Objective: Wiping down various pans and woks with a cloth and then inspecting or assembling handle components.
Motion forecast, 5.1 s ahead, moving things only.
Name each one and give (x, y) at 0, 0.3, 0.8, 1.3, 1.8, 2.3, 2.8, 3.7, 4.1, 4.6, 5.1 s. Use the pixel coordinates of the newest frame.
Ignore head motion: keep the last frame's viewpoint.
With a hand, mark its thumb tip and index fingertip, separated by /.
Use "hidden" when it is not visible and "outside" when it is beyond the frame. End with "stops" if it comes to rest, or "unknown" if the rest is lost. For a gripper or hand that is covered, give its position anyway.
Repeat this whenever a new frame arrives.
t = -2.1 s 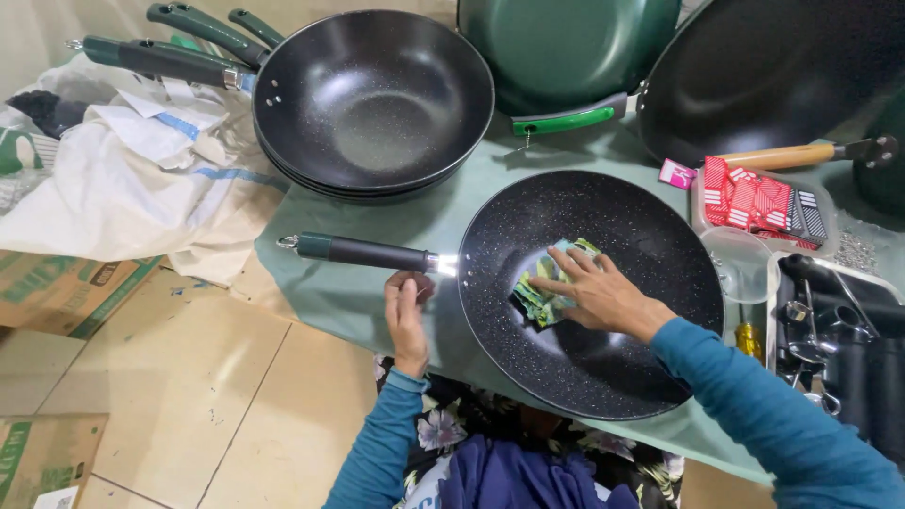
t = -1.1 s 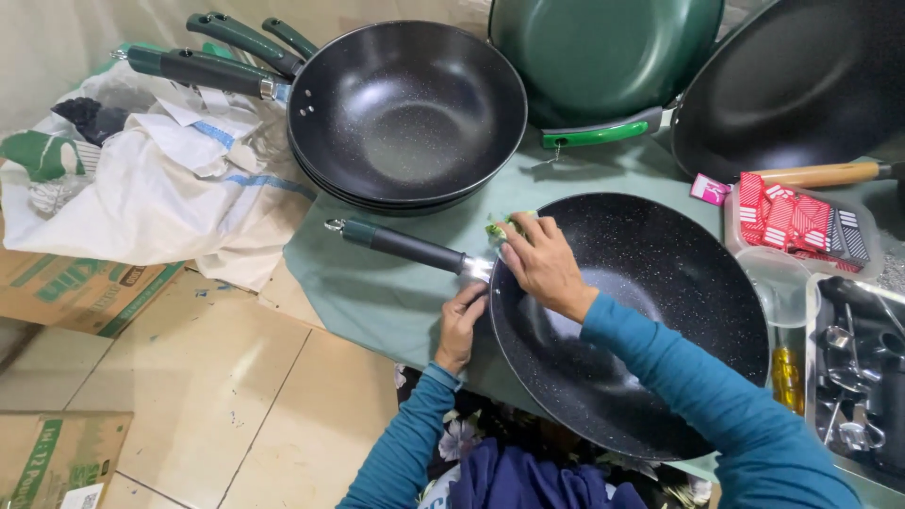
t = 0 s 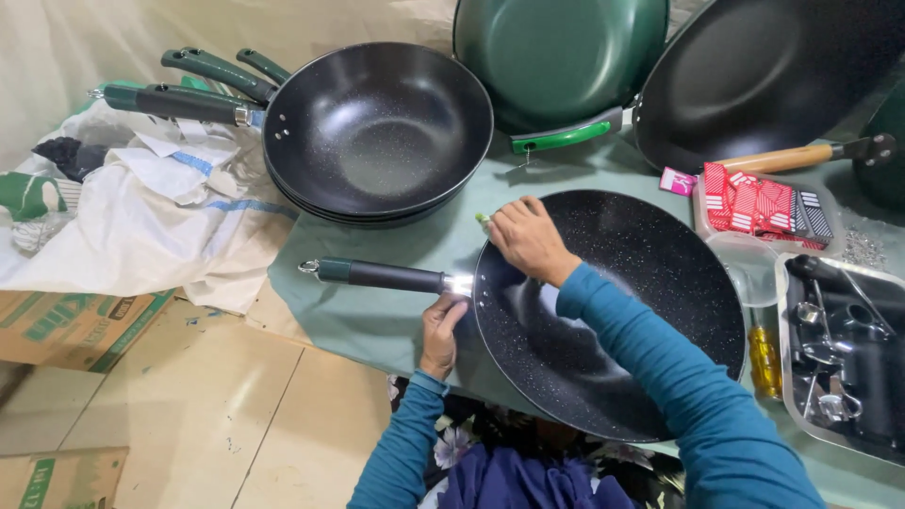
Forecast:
green patterned cloth: (488, 223) (603, 229) (627, 238) (649, 249) (695, 314) (691, 352) (501, 353) (505, 303) (484, 276) (362, 297) (404, 303)
left hand: (466, 300)/(471, 300) (470, 301)/(476, 301) (470, 307)/(473, 309) (466, 310)/(472, 308) (467, 314)/(473, 302) (466, 313)/(474, 306) (465, 314)/(471, 307) (477, 316)/(481, 311) (431, 313)/(421, 286) (428, 311)/(437, 298) (436, 312)/(441, 307)
right hand: (487, 225)/(496, 224) (596, 193)/(610, 198) (630, 185)/(640, 193) (662, 198)/(669, 204) (730, 283)/(707, 261) (679, 363)/(687, 365) (509, 389)/(493, 345) (495, 304)/(482, 270) (480, 272)/(475, 225) (379, 319)/(359, 314) (427, 325)/(408, 319)

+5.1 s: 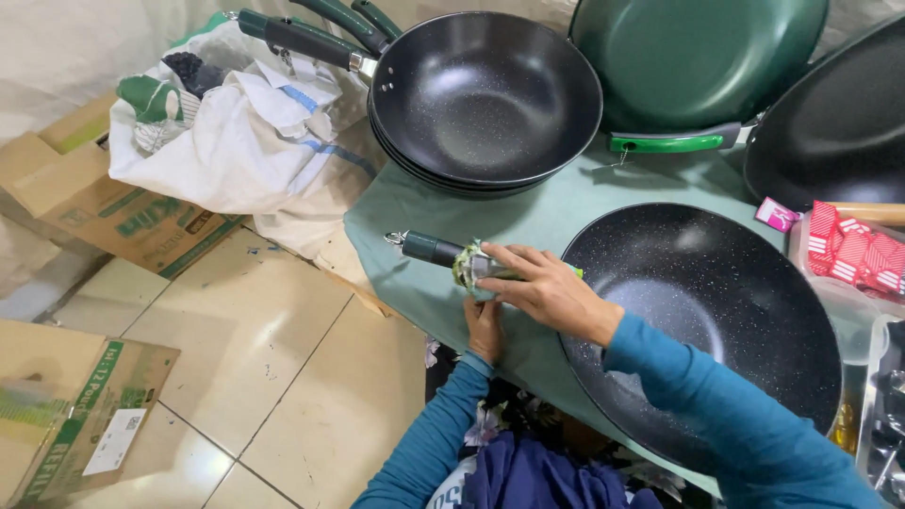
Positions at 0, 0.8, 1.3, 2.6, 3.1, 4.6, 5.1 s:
green patterned cloth: (481, 269) (462, 259) (438, 238) (478, 259) (414, 231) (537, 242) (548, 289)
left hand: (499, 287)/(505, 283) (491, 285)/(504, 293) (496, 277)/(516, 285) (487, 282)/(501, 305) (467, 275)/(494, 277) (466, 277)/(511, 283) (465, 278)/(505, 277)
right hand: (498, 295)/(482, 284) (478, 286)/(461, 269) (423, 241)/(423, 240) (497, 287)/(469, 265) (427, 256)/(400, 240) (562, 253)/(535, 228) (563, 297)/(539, 273)

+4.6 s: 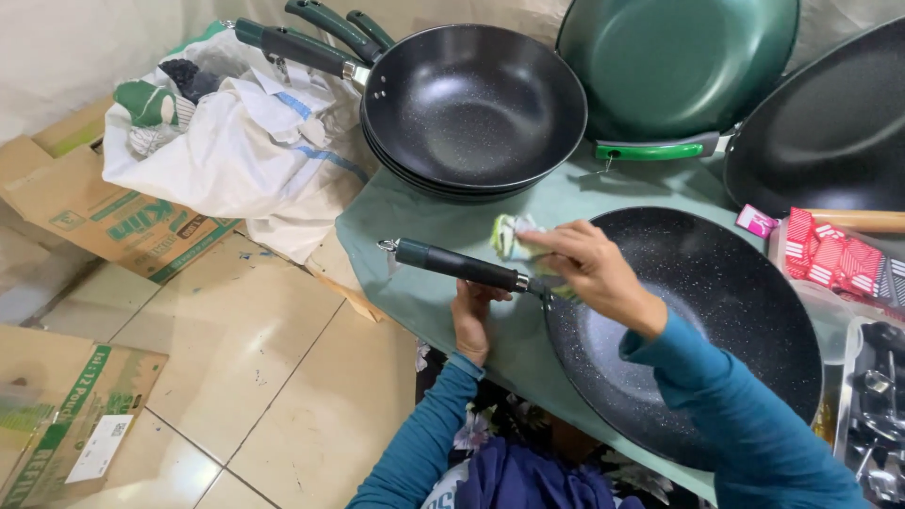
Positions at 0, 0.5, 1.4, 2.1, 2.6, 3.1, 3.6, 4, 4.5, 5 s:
black speckled wok with black and green handle: (682, 336) (683, 335) (683, 333) (686, 332) (679, 333) (674, 336) (675, 330) (670, 332) (664, 330) (661, 328)
green patterned cloth: (523, 246) (535, 293) (567, 260) (548, 290) (572, 232) (641, 207) (614, 208) (715, 240) (634, 202) (741, 260)
left hand: (455, 281)/(500, 287) (454, 282)/(493, 282) (453, 281)/(492, 284) (504, 283)/(517, 271) (507, 286)/(519, 277) (502, 283)/(513, 284) (504, 279)/(517, 285) (502, 281)/(514, 287) (496, 277)/(507, 286) (495, 283)/(507, 282)
right hand: (548, 257)/(521, 232) (549, 300)/(526, 276) (584, 259)/(564, 273) (553, 295)/(540, 312) (588, 241)/(562, 242) (649, 216)/(623, 201) (616, 220)/(594, 206) (714, 240)/(709, 231) (637, 211)/(614, 192) (758, 276)/(742, 237)

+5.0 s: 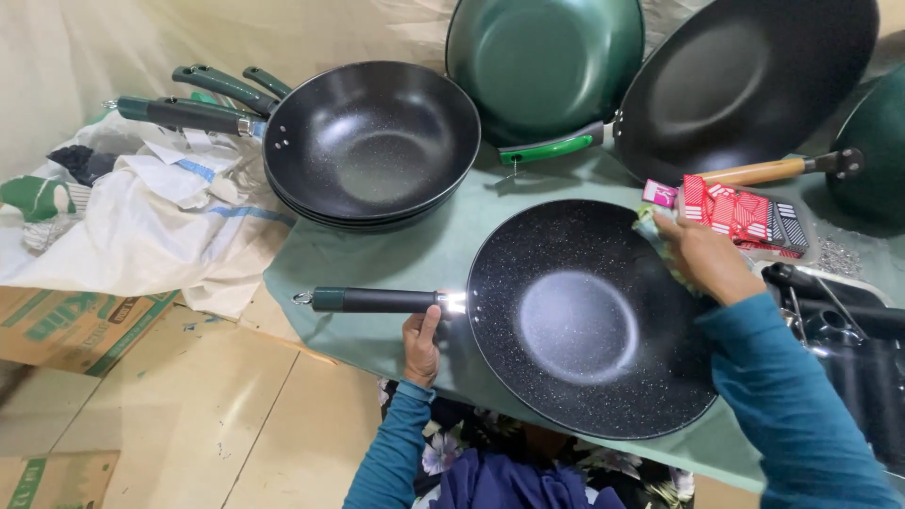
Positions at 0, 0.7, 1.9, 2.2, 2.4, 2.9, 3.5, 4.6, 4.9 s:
black speckled wok with black and green handle: (597, 318) (599, 318) (556, 286) (559, 288) (559, 286) (561, 298) stops
green patterned cloth: (659, 238) (669, 288) (442, 321) (502, 374) (548, 379) (489, 372) (613, 362) (506, 295) (511, 270)
left hand: (434, 307)/(447, 304) (439, 309)/(452, 313) (403, 309)/(415, 295) (401, 315)/(410, 296) (406, 316)/(416, 299) (433, 310)/(430, 289) stops
right hand: (677, 250)/(655, 216) (692, 332)/(672, 288) (448, 359)/(440, 326) (537, 398)/(504, 370) (587, 402)/(551, 378) (520, 402)/(491, 375) (636, 376)/(624, 344) (518, 300)/(503, 285) (530, 272)/(512, 257)

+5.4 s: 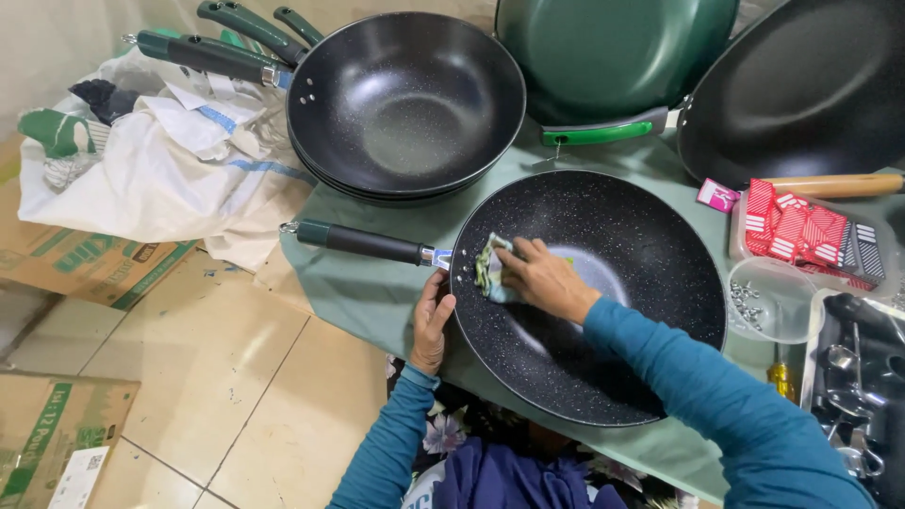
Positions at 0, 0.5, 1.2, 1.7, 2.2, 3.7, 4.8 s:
green patterned cloth: (501, 269) (503, 257) (478, 270) (495, 224) (562, 170) (471, 239) (525, 310)
right hand: (506, 283)/(496, 252) (499, 281)/(495, 252) (479, 303)/(475, 254) (492, 247)/(494, 213) (553, 192)/(574, 155) (481, 267)/(460, 231) (494, 296)/(489, 280)

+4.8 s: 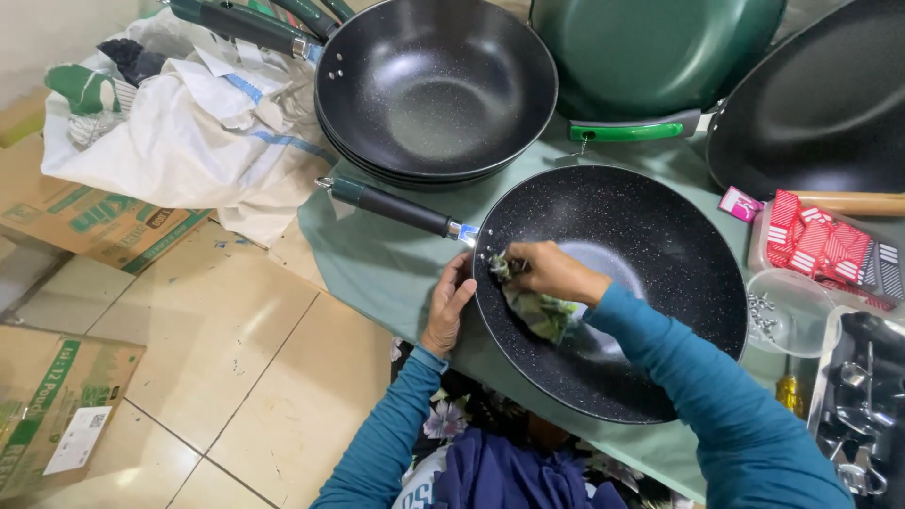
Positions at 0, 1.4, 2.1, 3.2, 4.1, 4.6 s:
black speckled wok with black and green handle: (609, 293) (604, 281) (602, 282) (600, 283) (595, 263) (597, 274)
green patterned cloth: (537, 301) (465, 307) (592, 407) (597, 325) (617, 161) (604, 162)
left hand: (473, 279)/(472, 252) (439, 270)/(474, 266) (455, 279)/(469, 260) (458, 280)/(464, 263) (458, 275)/(455, 253) (448, 270)/(458, 252)
right hand: (508, 286)/(504, 269) (478, 330)/(456, 302) (601, 407)/(568, 406) (581, 366)/(549, 332) (602, 179)/(592, 132) (564, 162)/(572, 149)

